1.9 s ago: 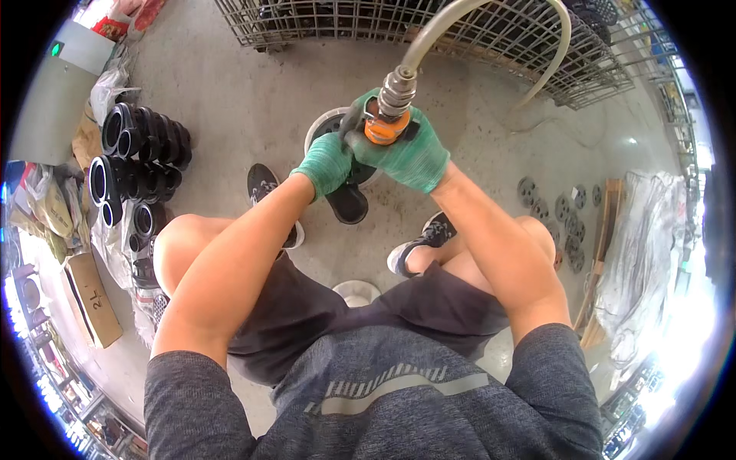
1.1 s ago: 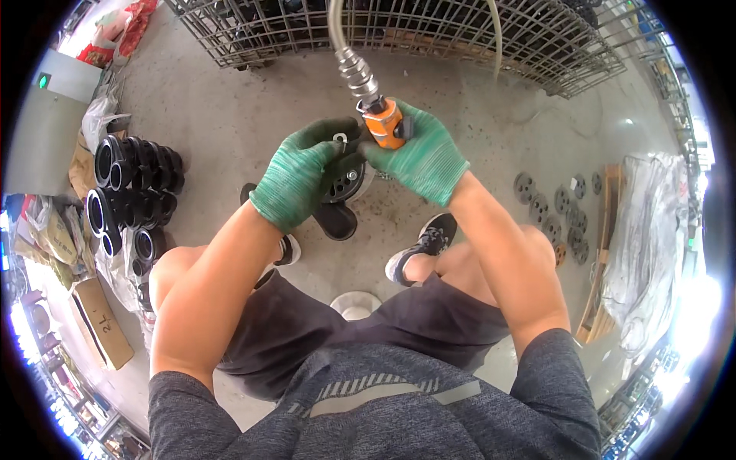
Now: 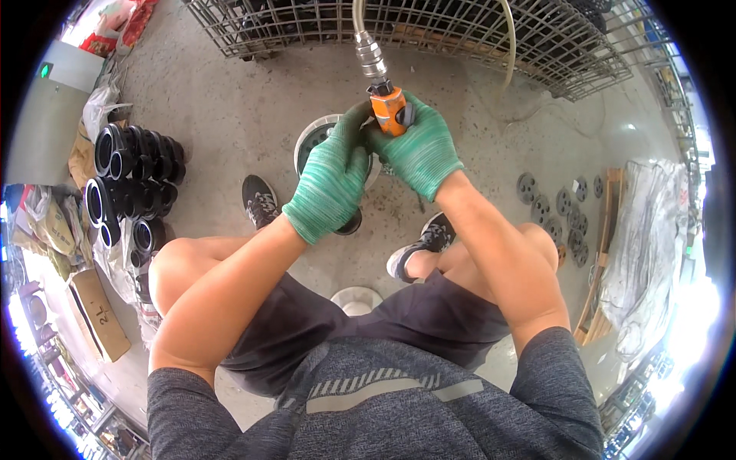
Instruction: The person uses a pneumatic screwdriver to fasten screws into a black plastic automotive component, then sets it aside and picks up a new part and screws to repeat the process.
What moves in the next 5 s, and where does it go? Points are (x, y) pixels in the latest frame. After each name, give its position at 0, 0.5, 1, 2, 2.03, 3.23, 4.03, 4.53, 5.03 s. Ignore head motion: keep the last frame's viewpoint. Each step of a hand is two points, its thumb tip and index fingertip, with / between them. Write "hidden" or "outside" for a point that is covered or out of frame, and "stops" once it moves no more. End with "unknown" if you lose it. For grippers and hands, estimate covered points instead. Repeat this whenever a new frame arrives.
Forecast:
orange pneumatic screwdriver with air hose: (389, 112) (382, 113) (387, 114) (454, 87) (461, 82) (399, 94) (361, 121) (342, 137) (312, 142)
silver screw with washer: hidden (349, 123) (350, 122) (319, 121) (318, 122) (317, 161) (303, 179) (294, 185) hidden
left hand: (360, 148)/(368, 108) (343, 125)/(352, 106) (342, 122)/(350, 107) (313, 125)/(319, 118) (310, 125)/(318, 119) (309, 164)/(312, 150) (310, 171)/(307, 155) (310, 154)/(305, 154) (315, 146)/(314, 144)
right hand: (366, 131)/(373, 111) (354, 130)/(364, 110) (354, 131)/(364, 116) (434, 62)/(432, 62) (460, 49)/(455, 48) (382, 77)/(386, 67) (327, 127)/(328, 107) (306, 151)/(303, 123) (276, 170)/(272, 141)

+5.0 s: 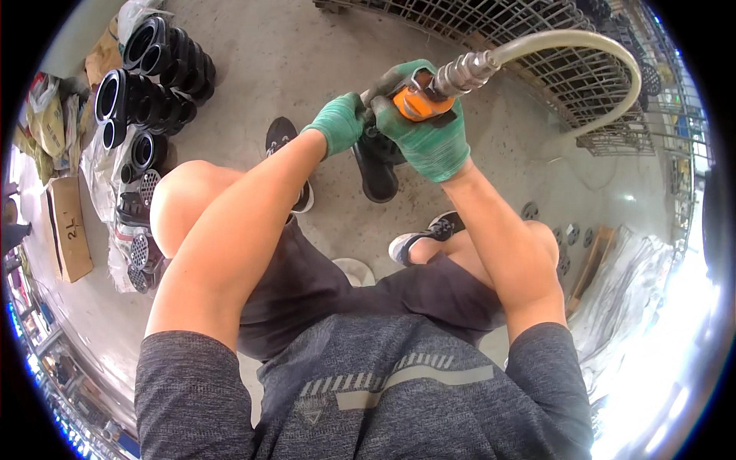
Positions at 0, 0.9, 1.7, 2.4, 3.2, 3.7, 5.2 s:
orange pneumatic screwdriver with air hose: (419, 101) (413, 85) (461, 78) (470, 106) (467, 99) (470, 84) (405, 103)
left hand: (366, 111)/(364, 109) (371, 115)/(371, 110) (374, 131)/(378, 110) (368, 136)/(370, 121) (364, 123)/(371, 117) (369, 129)/(374, 121) (383, 121)/(389, 103)
right hand: (371, 112)/(379, 83) (370, 96)/(376, 76) (444, 66)/(444, 58) (474, 87)/(463, 92) (472, 79)/(459, 87) (469, 64)/(466, 70) (366, 122)/(367, 101)

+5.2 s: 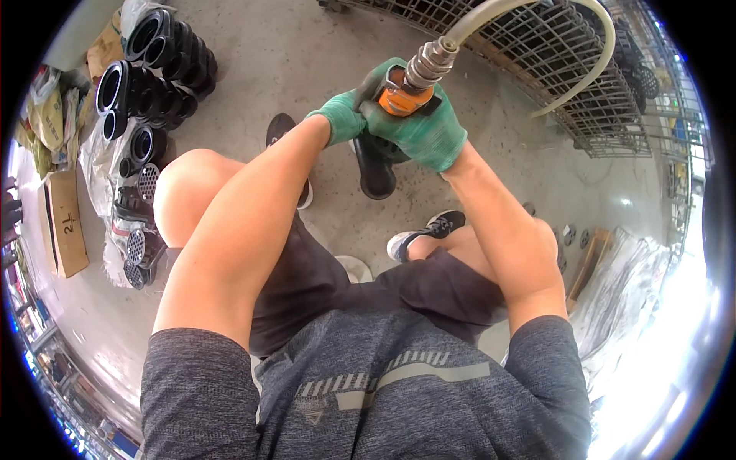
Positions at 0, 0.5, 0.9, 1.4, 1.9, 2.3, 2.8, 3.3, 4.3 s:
orange pneumatic screwdriver with air hose: (403, 95) (403, 95) (403, 96) (410, 98) (387, 97) (420, 105) (424, 80) (472, 64) (456, 57)
left hand: (378, 116)/(385, 99) (372, 115)/(384, 96) (372, 117)/(384, 98) (371, 117)/(382, 95) (367, 109)/(379, 95) (382, 120)/(397, 97) (367, 114)/(362, 102) (379, 124)/(366, 105) (380, 126)/(369, 107)
right hand: (364, 114)/(364, 93) (359, 120)/(362, 92) (356, 124)/(361, 92) (365, 118)/(366, 89) (354, 121)/(357, 94) (386, 114)/(386, 95) (381, 88)/(387, 59) (443, 52)/(447, 42) (414, 58)/(421, 45)

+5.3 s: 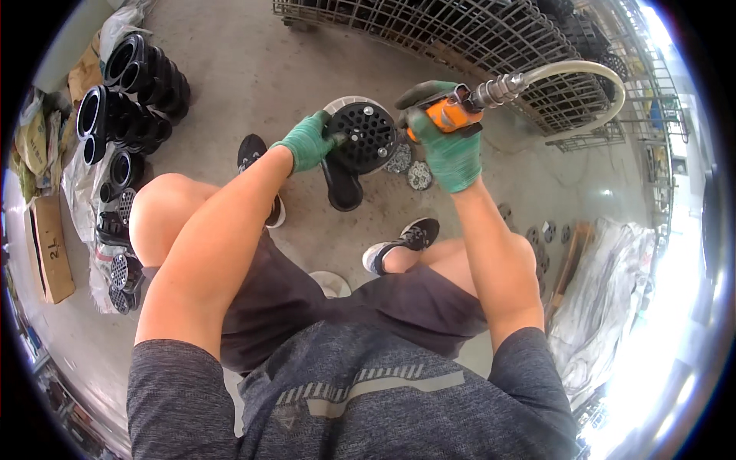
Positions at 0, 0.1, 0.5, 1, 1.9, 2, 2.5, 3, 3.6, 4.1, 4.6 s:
orange pneumatic screwdriver with air hose: (444, 116) (443, 122) (434, 123) (433, 127) (433, 125) (433, 124) (446, 121) (400, 98) (366, 118) (374, 111) (375, 112)
left hand: (344, 138)/(334, 122) (344, 138)/(334, 123) (342, 138)/(331, 123) (344, 138)/(333, 122) (344, 137)/(333, 121) (344, 137)/(333, 120) (347, 143)/(333, 109) (369, 167)/(337, 110) (371, 169)/(343, 116) stops
right hand: (409, 113)/(415, 94) (408, 119)/(414, 100) (395, 126)/(403, 109) (395, 127)/(400, 111) (396, 125)/(399, 110) (396, 125)/(399, 110) (407, 121)/(407, 106) (356, 98)/(363, 81) (330, 132)/(331, 109) (333, 126)/(337, 104) (336, 122)/(338, 102)

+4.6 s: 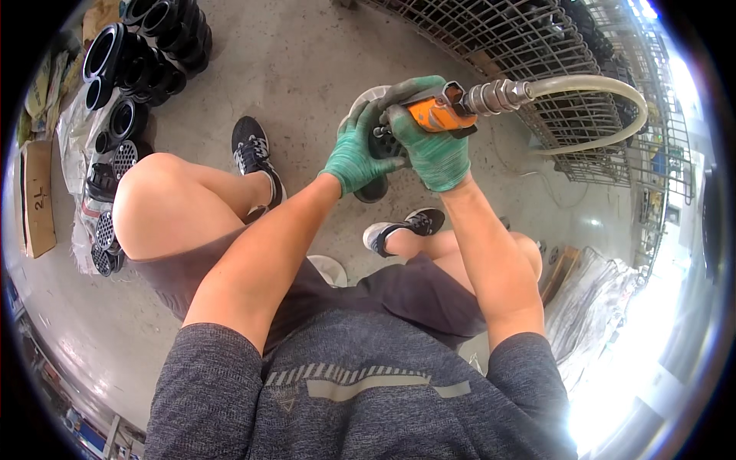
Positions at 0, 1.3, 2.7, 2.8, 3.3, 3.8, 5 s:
left hand: (403, 163)/(379, 99) (401, 159)/(378, 98) (386, 144)/(376, 103) (385, 144)/(377, 102) (384, 144)/(377, 103) (385, 143)/(377, 101) (383, 143)/(380, 119)

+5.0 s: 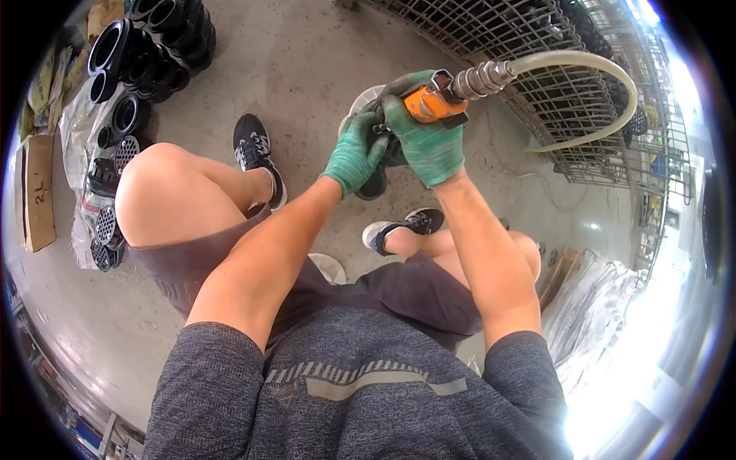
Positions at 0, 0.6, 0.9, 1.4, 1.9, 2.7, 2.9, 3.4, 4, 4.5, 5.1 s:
orange pneumatic screwdriver with air hose: (430, 103) (499, 90) (485, 85) (479, 81) (481, 78) (481, 77) (481, 77) (479, 78) (481, 77) (480, 80) (491, 134)
right hand: (386, 104)/(396, 87) (467, 72)/(477, 60) (453, 71)/(463, 62) (439, 72)/(447, 62) (446, 69)/(447, 64) (442, 68)/(448, 58) (443, 68)/(450, 58) (442, 69)/(451, 59) (441, 67)/(448, 59) (446, 71)/(453, 60) (455, 123)/(462, 110)

